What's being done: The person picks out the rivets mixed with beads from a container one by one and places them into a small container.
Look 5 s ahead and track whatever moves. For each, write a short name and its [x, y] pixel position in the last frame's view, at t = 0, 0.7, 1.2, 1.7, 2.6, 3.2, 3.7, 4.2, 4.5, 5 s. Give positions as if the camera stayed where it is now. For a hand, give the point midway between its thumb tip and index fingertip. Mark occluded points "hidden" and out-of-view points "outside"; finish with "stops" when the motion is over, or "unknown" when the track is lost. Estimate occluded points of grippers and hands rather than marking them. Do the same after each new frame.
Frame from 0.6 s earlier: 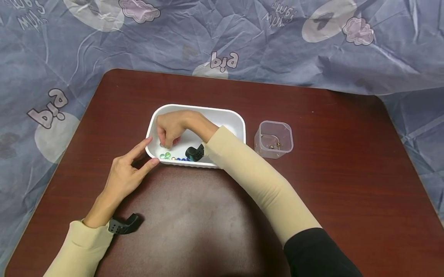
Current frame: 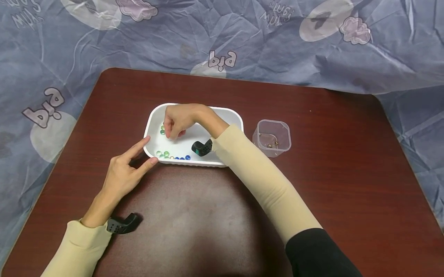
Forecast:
small brass rivet: hidden hidden hidden hidden hidden hidden [221, 122] [230, 118] [240, 113] [255, 107]
right hand: [177, 139] [180, 129] [185, 125] [193, 121] [208, 121] [214, 125] [224, 121] [233, 117] [243, 112] [258, 106]

